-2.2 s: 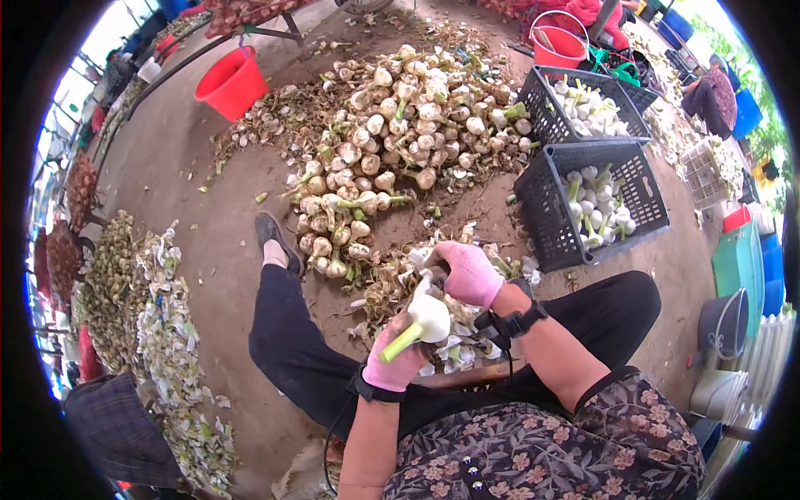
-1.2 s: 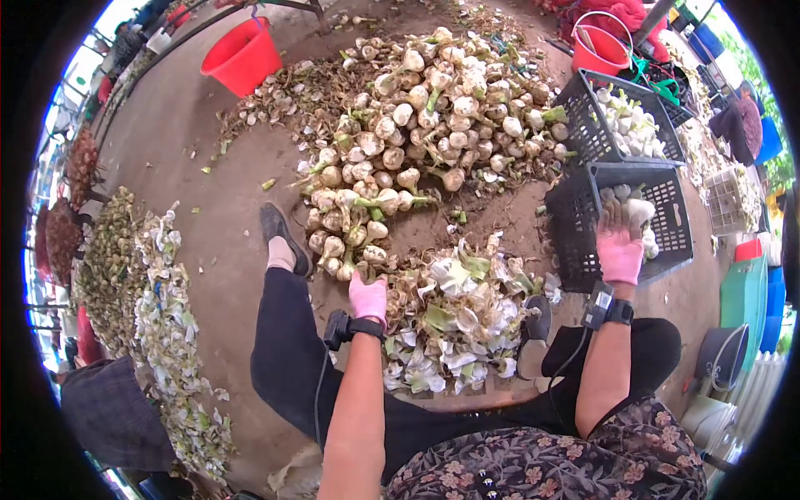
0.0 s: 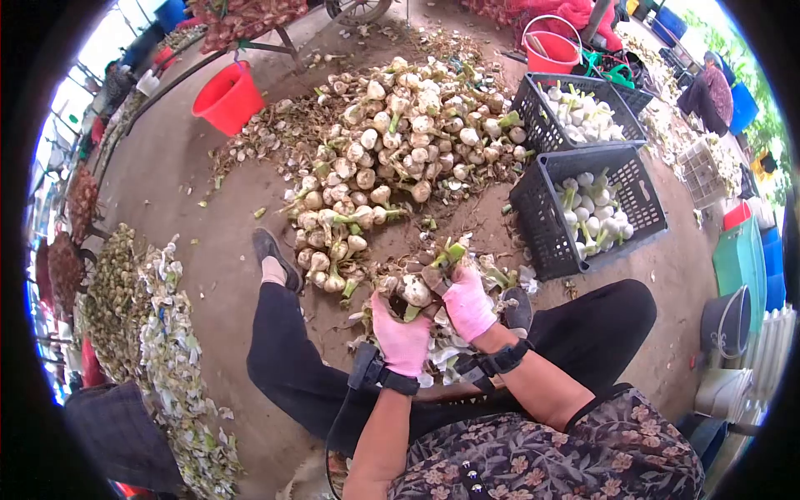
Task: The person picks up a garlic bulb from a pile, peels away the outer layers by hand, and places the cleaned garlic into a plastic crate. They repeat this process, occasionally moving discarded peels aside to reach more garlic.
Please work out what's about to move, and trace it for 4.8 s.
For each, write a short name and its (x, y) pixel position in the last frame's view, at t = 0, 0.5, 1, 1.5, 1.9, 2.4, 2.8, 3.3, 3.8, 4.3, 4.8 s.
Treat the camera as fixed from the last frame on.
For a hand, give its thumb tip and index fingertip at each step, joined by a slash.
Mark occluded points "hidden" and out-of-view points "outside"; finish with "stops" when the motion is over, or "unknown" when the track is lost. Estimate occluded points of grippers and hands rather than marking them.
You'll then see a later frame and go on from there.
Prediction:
garlic bulb with green stem: (415, 289) (406, 297) (405, 301) (425, 307) (420, 305) (428, 321) (425, 310) (439, 320) (443, 317) (491, 228) hidden
left hand: (437, 302)/(398, 279) (384, 296)/(402, 288) (414, 311)/(396, 289) (433, 325)/(419, 296) (420, 316)/(415, 292) (403, 313)/(428, 299) (428, 316)/(414, 285) (447, 328)/(426, 289) (454, 326)/(426, 281) (408, 245)/(398, 236) (378, 222)/(368, 208)
right hand: (425, 273)/(423, 267) (447, 295)/(435, 275) (451, 297)/(437, 277) (468, 279)/(451, 255) (454, 297)/(434, 284) (445, 289)/(441, 282) (451, 291)/(438, 278) (451, 305)/(446, 291) (447, 288)/(442, 277) (493, 234)/(492, 221) (469, 228)/(466, 225)

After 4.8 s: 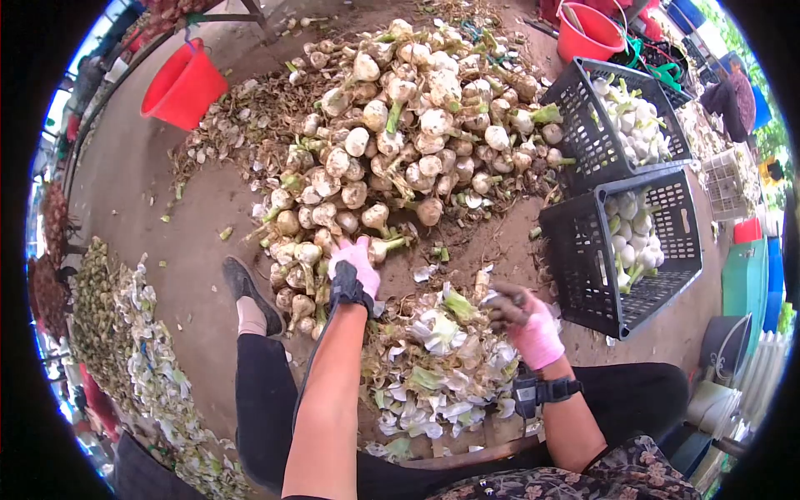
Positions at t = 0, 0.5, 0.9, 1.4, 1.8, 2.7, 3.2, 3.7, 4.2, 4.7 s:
garlic bulb with green stem: (354, 249) (428, 378) (442, 433) (433, 422) (435, 407) (445, 432) (462, 448) (456, 436) (454, 399) (508, 312)
left hand: (374, 262)/(360, 241) (452, 404)/(411, 359) (481, 444)/(416, 415) (422, 439)/(432, 409) (448, 421)/(402, 394) (448, 454)/(434, 418) (429, 456)/(457, 431) (474, 444)/(454, 410) (471, 406)/(442, 373) (454, 311)/(450, 297)
right hand: (506, 304)/(498, 290) (501, 351)/(477, 325) (466, 429)/(457, 396) (473, 414)/(469, 397) (478, 403)/(474, 382) (489, 427)/(469, 416) (480, 393)/(478, 381) (477, 439)/(467, 414) (468, 422)/(459, 370) (539, 297)/(510, 283)

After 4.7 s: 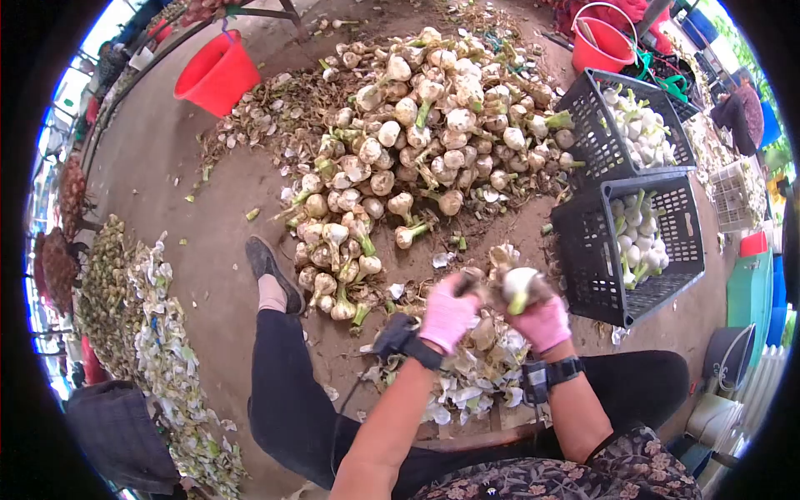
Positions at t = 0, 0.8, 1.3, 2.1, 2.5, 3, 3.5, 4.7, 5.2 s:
garlic bulb with green stem: hidden (412, 286) (461, 381) (429, 396) (449, 385) (471, 395) (480, 411) hidden hidden
garlic bulb with green stem: (404, 236) (404, 236) (404, 236) (404, 236) (404, 236) (404, 236) (404, 236) (404, 236) (456, 276)
left hand: (472, 284)/(469, 273) (411, 297)/(398, 274) (488, 398)/(449, 364) (375, 367)/(400, 350) (458, 402)/(441, 365) (479, 417)/(460, 372) (459, 422)/(470, 376) (413, 266)/(399, 238) (465, 288)/(443, 264)
right hand: (550, 272)/(524, 261) (457, 319)/(454, 296) (480, 366)/(476, 346) (488, 402)/(471, 387) (492, 378)/(486, 356) (506, 373)/(493, 343) (492, 344)/(486, 333) (565, 276)/(556, 269) (475, 288)/(482, 266)

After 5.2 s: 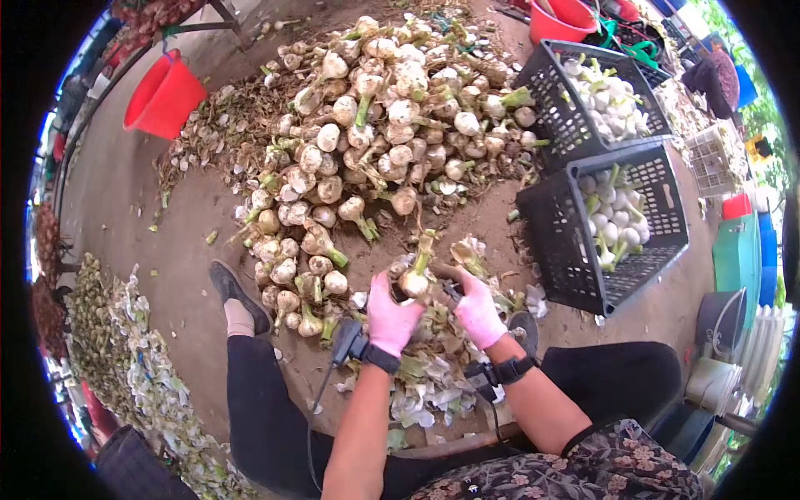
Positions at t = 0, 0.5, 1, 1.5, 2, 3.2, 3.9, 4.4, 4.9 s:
garlic bulb with green stem: (414, 282) (443, 429) (433, 474) (416, 463) (439, 488) (431, 493) outside (431, 413) hidden
left hand: (423, 295)/(397, 272) (448, 397)/(419, 371) (406, 427)/(423, 400) (423, 426)/(408, 394) (436, 447)/(422, 408) (432, 446)/(416, 408) (451, 486)/(431, 442) (407, 400)/(396, 378) (395, 380)/(390, 363)
right hand: (432, 296)/(440, 270) (442, 375)/(447, 353) (453, 408)/(450, 395) (458, 403)/(446, 387) (470, 339)/(462, 318) (453, 421)/(430, 406) (468, 379)/(449, 366) (445, 376)/(428, 352) (472, 198)/(469, 194)

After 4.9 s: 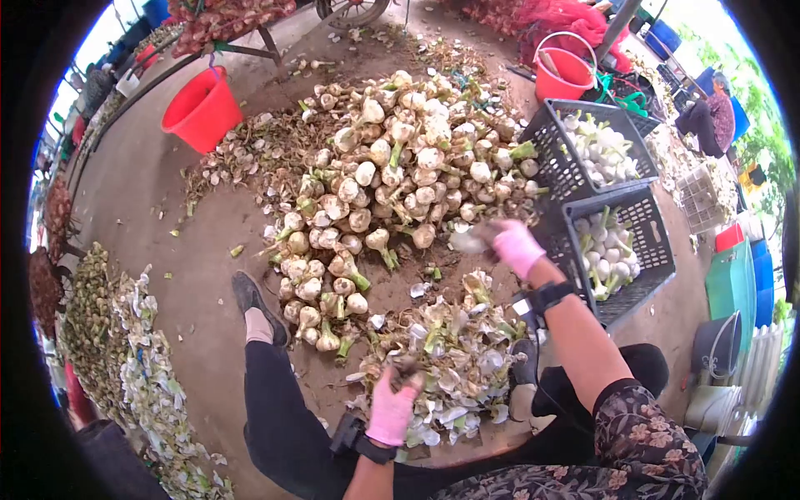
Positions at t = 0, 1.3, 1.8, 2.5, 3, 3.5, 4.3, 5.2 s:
garlic bulb with green stem: (424, 235) (419, 378) (418, 384) (433, 356) (421, 393) (442, 411) (444, 420) (449, 408)
left hand: (420, 376)/(413, 364) (430, 409)/(401, 385) (415, 425)/(410, 393) (425, 416)/(412, 393) (435, 426)/(410, 391) (469, 462)/(441, 404) (447, 472)/(442, 406) (475, 439)/(442, 399)
right hand: (486, 229)/(484, 227) (422, 378)/(423, 367) (453, 392)/(442, 374) (476, 369)/(466, 350) (463, 406)/(448, 388) (486, 371)/(480, 331) (487, 363)/(464, 348) (476, 421)/(457, 407)

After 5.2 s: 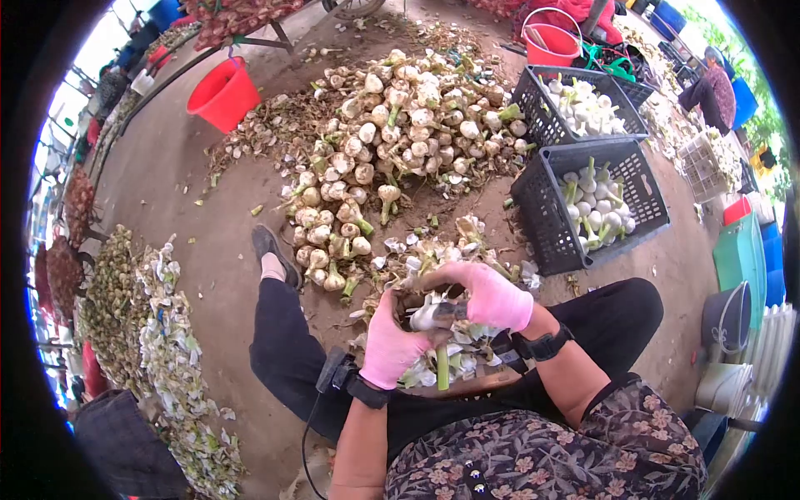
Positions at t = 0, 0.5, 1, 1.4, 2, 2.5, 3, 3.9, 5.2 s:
garlic bulb with green stem: (431, 317) (429, 298) hidden hidden hidden hidden hidden hidden hidden
garlic bulb with green stem: (389, 194) (389, 194) (389, 194) (383, 188) (393, 269) (399, 300) (392, 310) (419, 309) (557, 190)
left hand: (446, 330)/(416, 288) (441, 304)/(415, 278) (409, 287)/(398, 271) (420, 278)/(406, 274) (411, 284)/(379, 261) (419, 312)/(385, 283) (362, 297)/(398, 286) (439, 331)/(412, 292) (359, 248)/(342, 242)
right hand: (445, 306)/(426, 289) (450, 315)/(429, 270) (544, 196)/(543, 185) (392, 204)/(378, 194) (404, 264)/(400, 246) (405, 289)/(394, 266) (424, 291)/(414, 278) (438, 285)/(428, 260) (578, 194)/(572, 179)

